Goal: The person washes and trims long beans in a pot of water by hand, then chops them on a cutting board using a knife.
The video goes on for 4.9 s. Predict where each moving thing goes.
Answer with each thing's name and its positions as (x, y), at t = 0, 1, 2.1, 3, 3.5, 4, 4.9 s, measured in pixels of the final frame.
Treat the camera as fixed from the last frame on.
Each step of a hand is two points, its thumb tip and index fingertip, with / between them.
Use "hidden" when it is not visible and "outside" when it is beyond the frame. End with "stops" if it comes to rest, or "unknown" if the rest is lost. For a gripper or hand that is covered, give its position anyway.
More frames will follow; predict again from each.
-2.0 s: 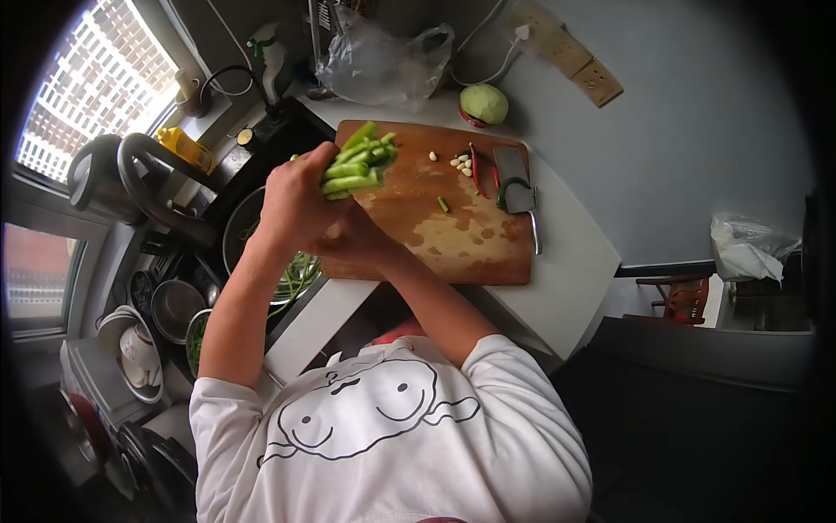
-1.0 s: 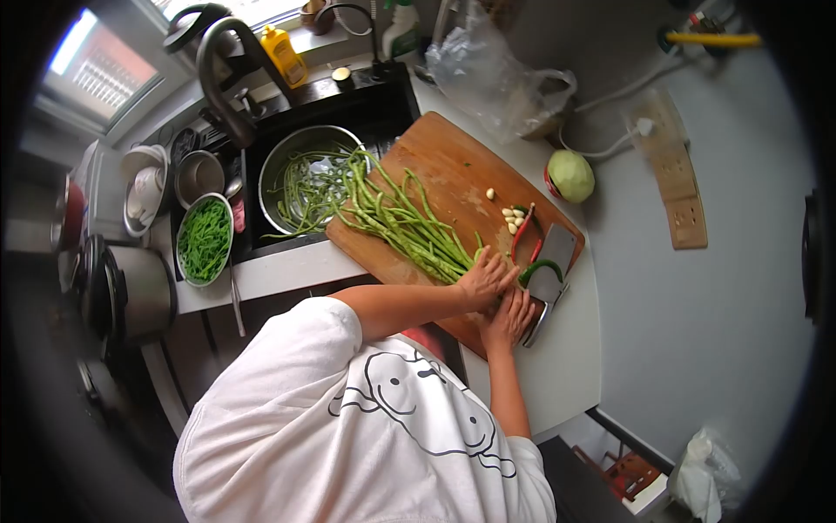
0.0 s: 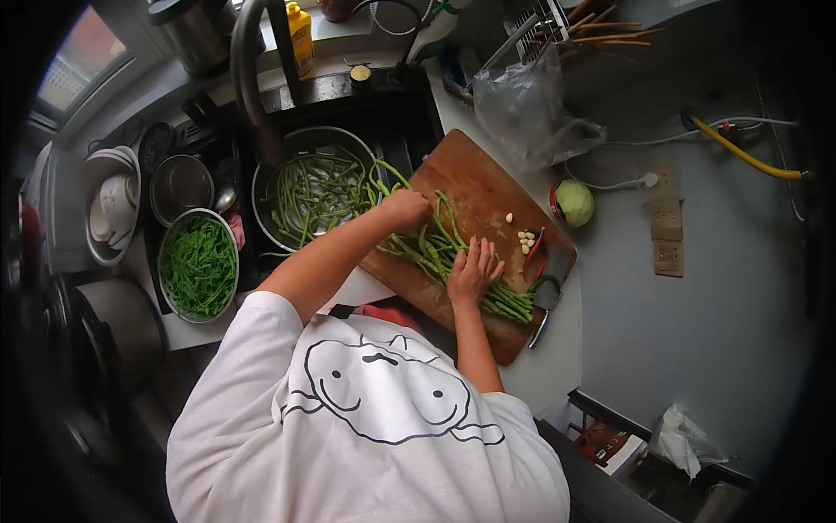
bunch of long green beans: (441, 251) (441, 254) (447, 251) (446, 254) (444, 253) (441, 252) (421, 217)
left hand: (419, 221)/(417, 220) (348, 174)/(345, 170) (405, 270)/(407, 264) (386, 228)/(390, 219) (369, 190)/(361, 193) (386, 227)/(393, 220) (310, 271)/(306, 279)
right hand: (461, 252)/(475, 238) (489, 275)/(505, 264) (489, 276)/(503, 265) (490, 277)/(504, 266) (488, 276)/(503, 266) (489, 276)/(502, 266) (484, 235)/(494, 225)

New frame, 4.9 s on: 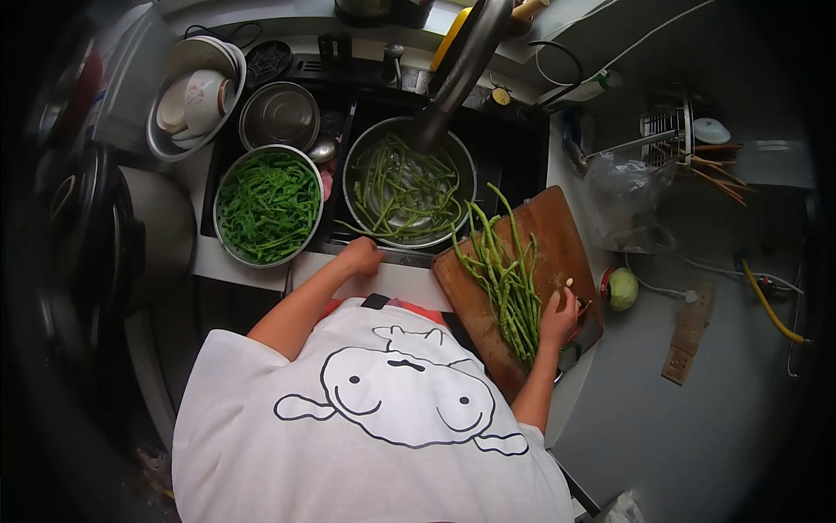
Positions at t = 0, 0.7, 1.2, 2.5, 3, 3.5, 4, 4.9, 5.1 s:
handful of long green beans: (359, 233) (386, 197) (393, 203) (400, 192) (391, 177) (368, 187) (352, 195) (429, 196) (412, 187)
left hand: (384, 259)/(374, 264) (378, 223)/(371, 219) (392, 179)/(408, 179) (409, 179)/(410, 183) (394, 173)/(391, 183) (372, 175)/(371, 172) (350, 174)/(359, 187) (424, 200)/(428, 172) (385, 166)/(397, 154)
right hand: (557, 293)/(566, 287) (405, 209)/(407, 210) (411, 245)/(408, 235) (424, 215)/(418, 197) (404, 173)/(404, 163) (391, 174)/(395, 172) (352, 187)/(360, 184) (467, 176)/(448, 179) (468, 184)/(448, 188)

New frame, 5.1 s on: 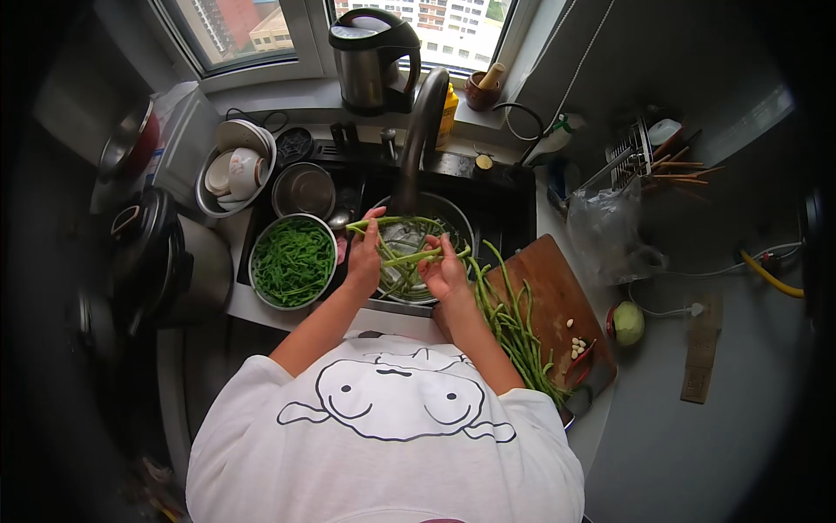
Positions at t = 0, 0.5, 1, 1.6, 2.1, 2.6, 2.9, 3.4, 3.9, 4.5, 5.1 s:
handful of long green beans: (398, 238) (416, 238) (400, 252) (413, 248) (413, 245) (362, 235) (369, 226) (361, 224) (353, 221) (359, 227) (380, 220)
left hand: (372, 220)/(383, 212) (397, 242)/(410, 243) (399, 235)/(413, 227) (428, 251)/(429, 242) (422, 241)/(425, 243) (345, 183)/(366, 181) (348, 174)/(368, 166) (345, 183)/(361, 177) (327, 178)/(342, 179) (362, 189)/(369, 186) (388, 180)/(394, 191)
right hand: (447, 235)/(431, 239) (466, 237)/(452, 236) (431, 246)/(414, 255) (416, 254)/(417, 237) (428, 229)/(435, 229) (433, 256)/(430, 252) (404, 262)/(399, 250) (467, 230)/(453, 234) (445, 258)/(440, 244) (450, 240)/(448, 236) (436, 233)/(438, 211)

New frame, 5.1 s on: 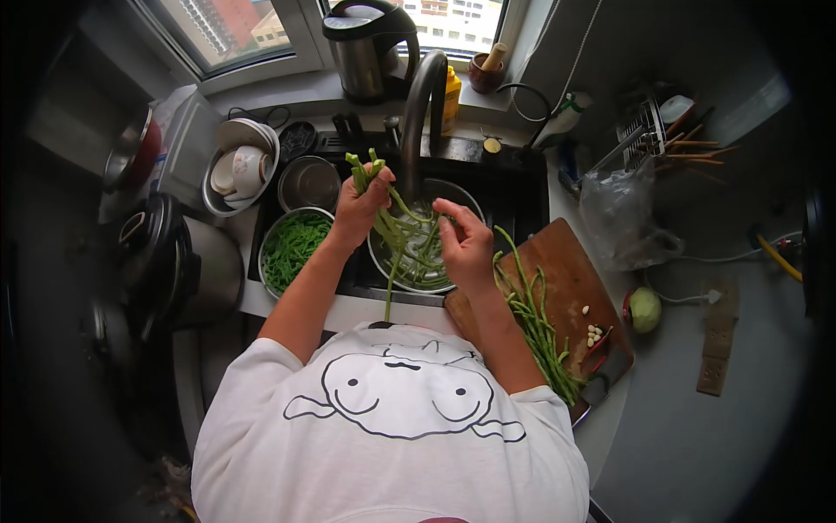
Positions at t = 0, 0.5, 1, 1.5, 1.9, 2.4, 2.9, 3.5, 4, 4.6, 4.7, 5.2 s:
handful of long green beans: (381, 212) (385, 199) (364, 179) (353, 226) (336, 197) (332, 182) (393, 208) (379, 211) (379, 211) (413, 218) (417, 219) (419, 230)
left hand: (386, 171)/(394, 182) (376, 159)/(389, 168) (324, 122)/(341, 135) (311, 171)/(321, 197) (291, 178)/(304, 187) (316, 182)/(318, 188) (415, 212)/(423, 211) (394, 212)/(397, 215) (396, 218)/(393, 223) (433, 216)/(437, 210) (437, 216)/(439, 208) (430, 211)/(438, 213)
right hand: (440, 223)/(442, 199) (429, 193)/(424, 192) (431, 221)/(428, 218) (421, 213)/(417, 208) (444, 227)/(447, 220) (420, 234)/(427, 224) (448, 213)/(447, 209) (456, 208)/(460, 204) (439, 236)/(443, 233) (453, 220)/(451, 217) (449, 229)/(448, 225) (446, 237)/(438, 224)

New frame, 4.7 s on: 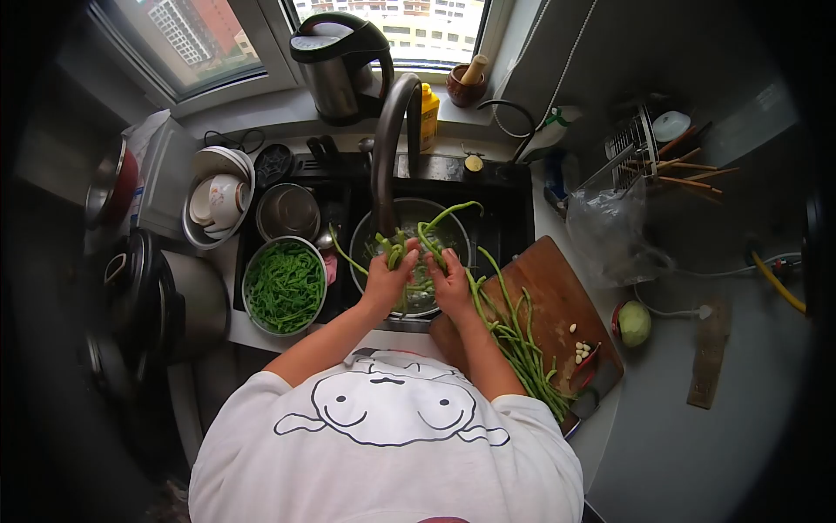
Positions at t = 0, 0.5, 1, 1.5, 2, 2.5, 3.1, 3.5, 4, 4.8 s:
handful of long green beans: (395, 256) (396, 270) (386, 267) (400, 270) (383, 281) (376, 287) (348, 256) (347, 267) (347, 279) (321, 255)
left hand: (415, 254)/(416, 243) (405, 253)/(414, 253) (391, 249)/(399, 251) (404, 253)/(412, 244) (390, 250)/(395, 251) (394, 274)/(394, 275) (282, 178)/(289, 187) (277, 192)/(280, 210) (285, 221)/(291, 227) (243, 202)/(252, 208)
right hand: (428, 263)/(427, 259) (424, 275)/(416, 261) (425, 253)/(415, 238) (411, 250)/(411, 236) (409, 244)/(409, 227) (464, 194)/(468, 188) (426, 277)/(417, 273) (384, 277)/(387, 264) (423, 258)/(416, 262) (411, 270)/(410, 269)

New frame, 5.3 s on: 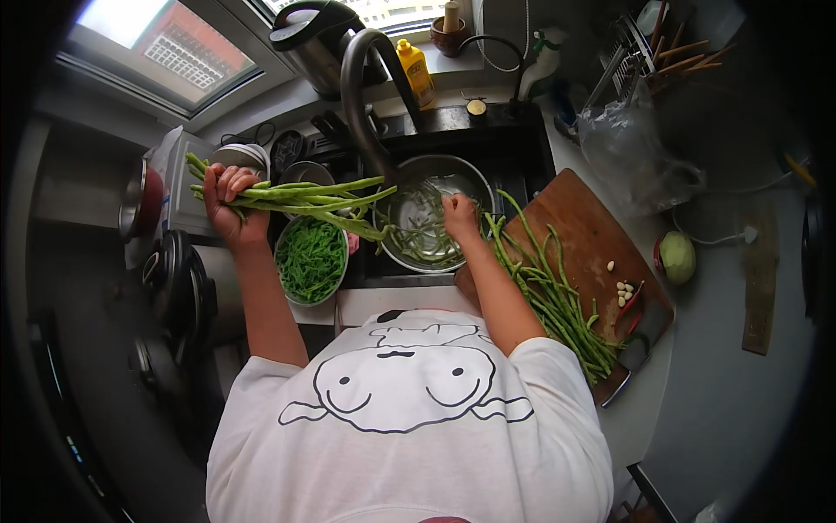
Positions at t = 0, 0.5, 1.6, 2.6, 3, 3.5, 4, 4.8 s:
handful of long green beans: (294, 199) (287, 222) (361, 211) (375, 219) (383, 231) (342, 231) (328, 197) (348, 201)
left hand: (207, 171)/(211, 176) (218, 193)/(224, 191) (373, 215)/(376, 207) (391, 218)/(400, 201) (401, 240)/(409, 230) (317, 198)/(328, 186) (274, 159)/(283, 147) (305, 163)/(312, 152)
right hand: (449, 195)/(453, 201) (465, 182)/(465, 189) (438, 179)/(440, 179) (401, 223)/(397, 218) (391, 193)/(389, 199) (439, 195)/(446, 185) (411, 214)/(395, 206) (418, 175)/(424, 187)

